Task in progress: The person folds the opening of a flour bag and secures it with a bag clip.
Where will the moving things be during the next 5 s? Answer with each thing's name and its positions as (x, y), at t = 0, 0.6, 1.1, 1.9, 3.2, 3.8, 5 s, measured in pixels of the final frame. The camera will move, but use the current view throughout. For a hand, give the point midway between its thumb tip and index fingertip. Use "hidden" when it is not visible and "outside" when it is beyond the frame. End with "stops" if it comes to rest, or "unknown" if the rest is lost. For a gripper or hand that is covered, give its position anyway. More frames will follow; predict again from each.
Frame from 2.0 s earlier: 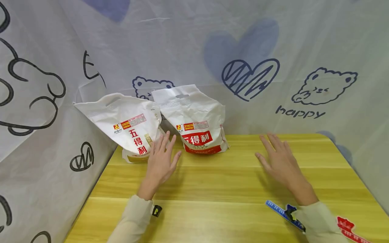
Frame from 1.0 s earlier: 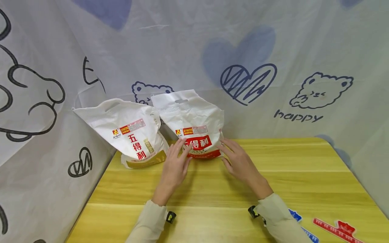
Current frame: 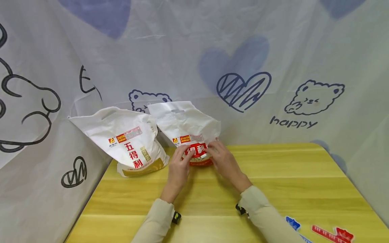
white flour bag with red label: (190, 136) (189, 137) (189, 138) (190, 140) (201, 149) (208, 156) (216, 166)
left hand: (190, 152) (189, 152) (189, 152) (189, 154) (202, 165) (209, 173) (215, 186)
right hand: (206, 152) (206, 152) (206, 152) (207, 155) (221, 165) (228, 174) (236, 187)

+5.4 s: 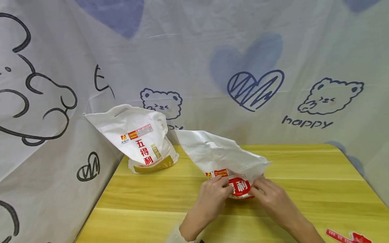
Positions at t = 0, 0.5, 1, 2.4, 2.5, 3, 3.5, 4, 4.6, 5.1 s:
left hand: (224, 187) (224, 188) (224, 189) (230, 136) (232, 135) (225, 137) (227, 153) (223, 146) (218, 141) (218, 140)
right hand: (247, 188) (248, 189) (247, 189) (265, 154) (264, 155) (265, 159) (260, 164) (258, 161) stops

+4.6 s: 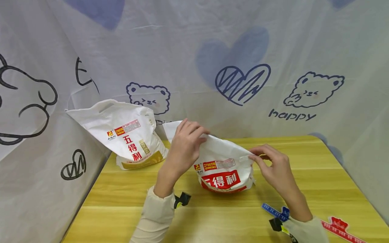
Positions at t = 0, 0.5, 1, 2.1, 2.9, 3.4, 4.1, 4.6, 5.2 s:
blue bag clip: (281, 215) (281, 215) (281, 215) (281, 215) (281, 215) (282, 219) (283, 218) (281, 213) (283, 195)
right hand: (246, 153) (248, 153) (251, 155) (262, 183) (270, 206) (272, 210) (275, 206) (275, 200) (279, 185)

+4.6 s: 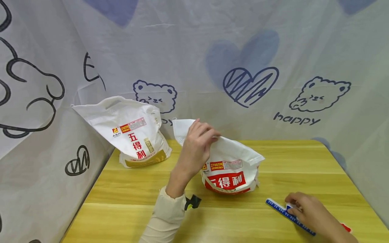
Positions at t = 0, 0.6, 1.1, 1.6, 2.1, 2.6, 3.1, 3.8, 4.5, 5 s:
blue bag clip: (290, 215) (293, 198) (295, 183) (296, 171) (295, 158) (293, 151) (289, 147) (279, 141) (269, 137) (261, 138)
right hand: (279, 202) (284, 188) (287, 174) (291, 163) (290, 150) (289, 145) (286, 142) (278, 137) (270, 132) (264, 134)

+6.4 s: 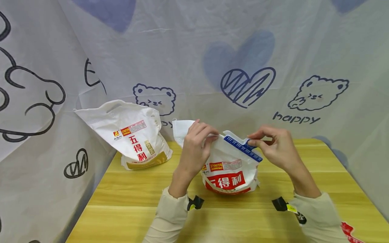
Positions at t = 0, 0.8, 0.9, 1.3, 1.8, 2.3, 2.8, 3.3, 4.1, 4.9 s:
left hand: (214, 135) (216, 134) (216, 134) (215, 135) (214, 136) (214, 137) (211, 147) (209, 159) (220, 182) (219, 178)
right hand: (245, 140) (240, 144) (240, 144) (239, 144) (238, 143) (243, 146) (249, 155) (247, 167) (238, 184) (240, 182)

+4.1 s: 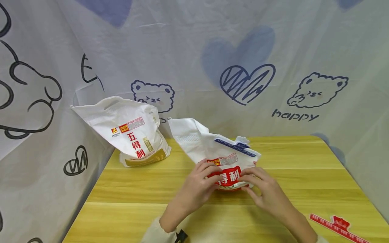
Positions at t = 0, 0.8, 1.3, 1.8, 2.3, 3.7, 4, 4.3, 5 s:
white flour bag with red label: (219, 157) (218, 158) (229, 152) (248, 141) (267, 133) (280, 126) (283, 126) stops
left hand: (219, 179) (218, 176) (227, 169) (245, 159) (262, 150) (272, 150) (274, 150) (276, 150) (261, 150)
right hand: (236, 182) (239, 179) (251, 172) (266, 162) (284, 154) (294, 147) (297, 146) (298, 147) (289, 148)

